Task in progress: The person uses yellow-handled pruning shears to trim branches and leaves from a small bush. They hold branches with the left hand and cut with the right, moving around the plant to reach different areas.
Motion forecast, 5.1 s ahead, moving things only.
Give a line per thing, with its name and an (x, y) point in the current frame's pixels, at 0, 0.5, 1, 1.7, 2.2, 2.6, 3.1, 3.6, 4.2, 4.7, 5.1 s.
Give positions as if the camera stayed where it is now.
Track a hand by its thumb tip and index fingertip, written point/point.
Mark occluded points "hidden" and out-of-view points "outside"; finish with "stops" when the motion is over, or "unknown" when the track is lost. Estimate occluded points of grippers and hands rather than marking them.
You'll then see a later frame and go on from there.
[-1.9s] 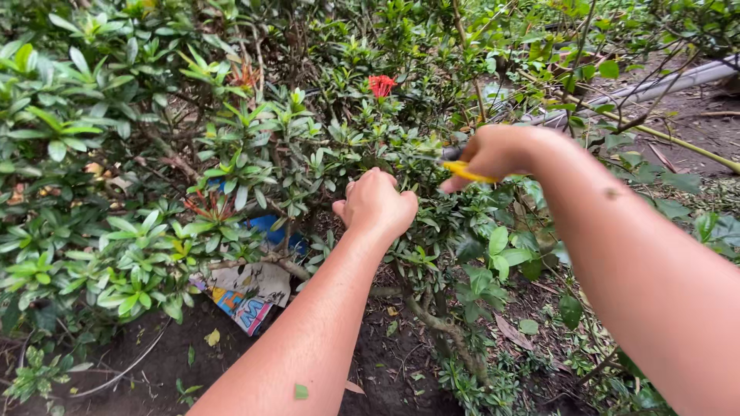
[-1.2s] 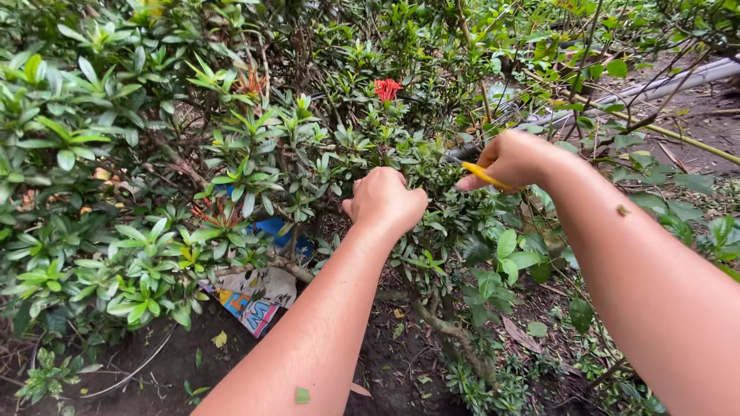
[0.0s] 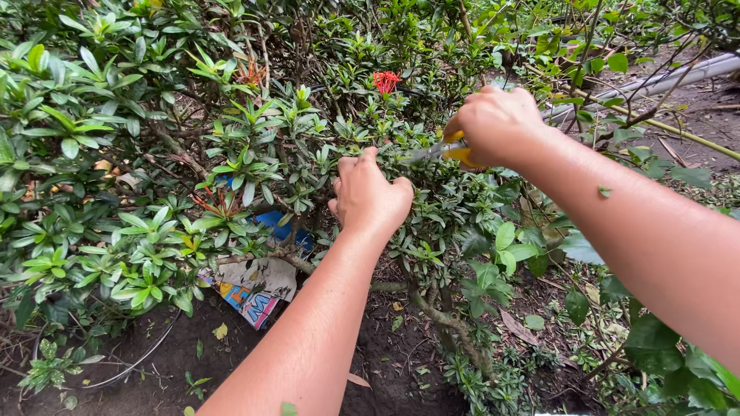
yellow-handled pruning shears: (446, 148) (443, 139) (459, 147) (432, 164) (432, 170) (431, 168) (433, 185) (425, 178) (454, 110) (462, 109) (449, 146)
left hand: (400, 187)/(369, 151) (394, 189)/(362, 156) (389, 187)/(356, 158) (392, 188)/(358, 157) (393, 190)/(367, 163) (381, 195)/(374, 161) (379, 198)/(360, 163) (379, 197)/(356, 163) (378, 206)/(359, 166) (375, 211)/(359, 167) (376, 207)/(355, 162)
right hand: (461, 171)/(452, 135) (473, 158)/(455, 126) (469, 186)/(464, 142) (431, 198)/(444, 168) (422, 201)/(444, 174) (423, 202)/(445, 175) (429, 215)/(448, 183) (419, 208)/(441, 189) (431, 138)/(459, 127) (445, 139)/(470, 127) (436, 179)/(457, 156)

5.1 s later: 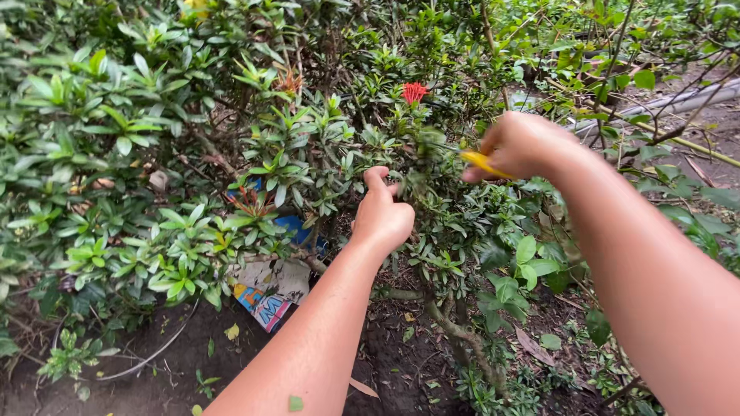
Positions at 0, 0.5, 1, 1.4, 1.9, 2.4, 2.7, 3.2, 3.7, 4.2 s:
yellow-handled pruning shears: (472, 158) (511, 185) (496, 191) (505, 177) (474, 164) (484, 159) (524, 187) (514, 187) (489, 183) (515, 185)
left hand: (397, 215)/(378, 170) (444, 170)/(425, 130) (441, 203)/(429, 162) (433, 216)/(431, 172) (431, 214)/(423, 172) (439, 201)/(425, 150) (445, 189)/(418, 136) (452, 184)/(420, 133) (454, 183)/(425, 136) (460, 181)/(435, 136)
right hand: (457, 190)/(479, 169) (500, 217)/(519, 184) (496, 216)/(514, 193) (499, 207)/(524, 183) (471, 190)/(496, 168) (473, 181)/(501, 158) (504, 209)/(532, 176) (503, 210)/(526, 198) (479, 203)/(507, 180) (505, 215)/(531, 178)

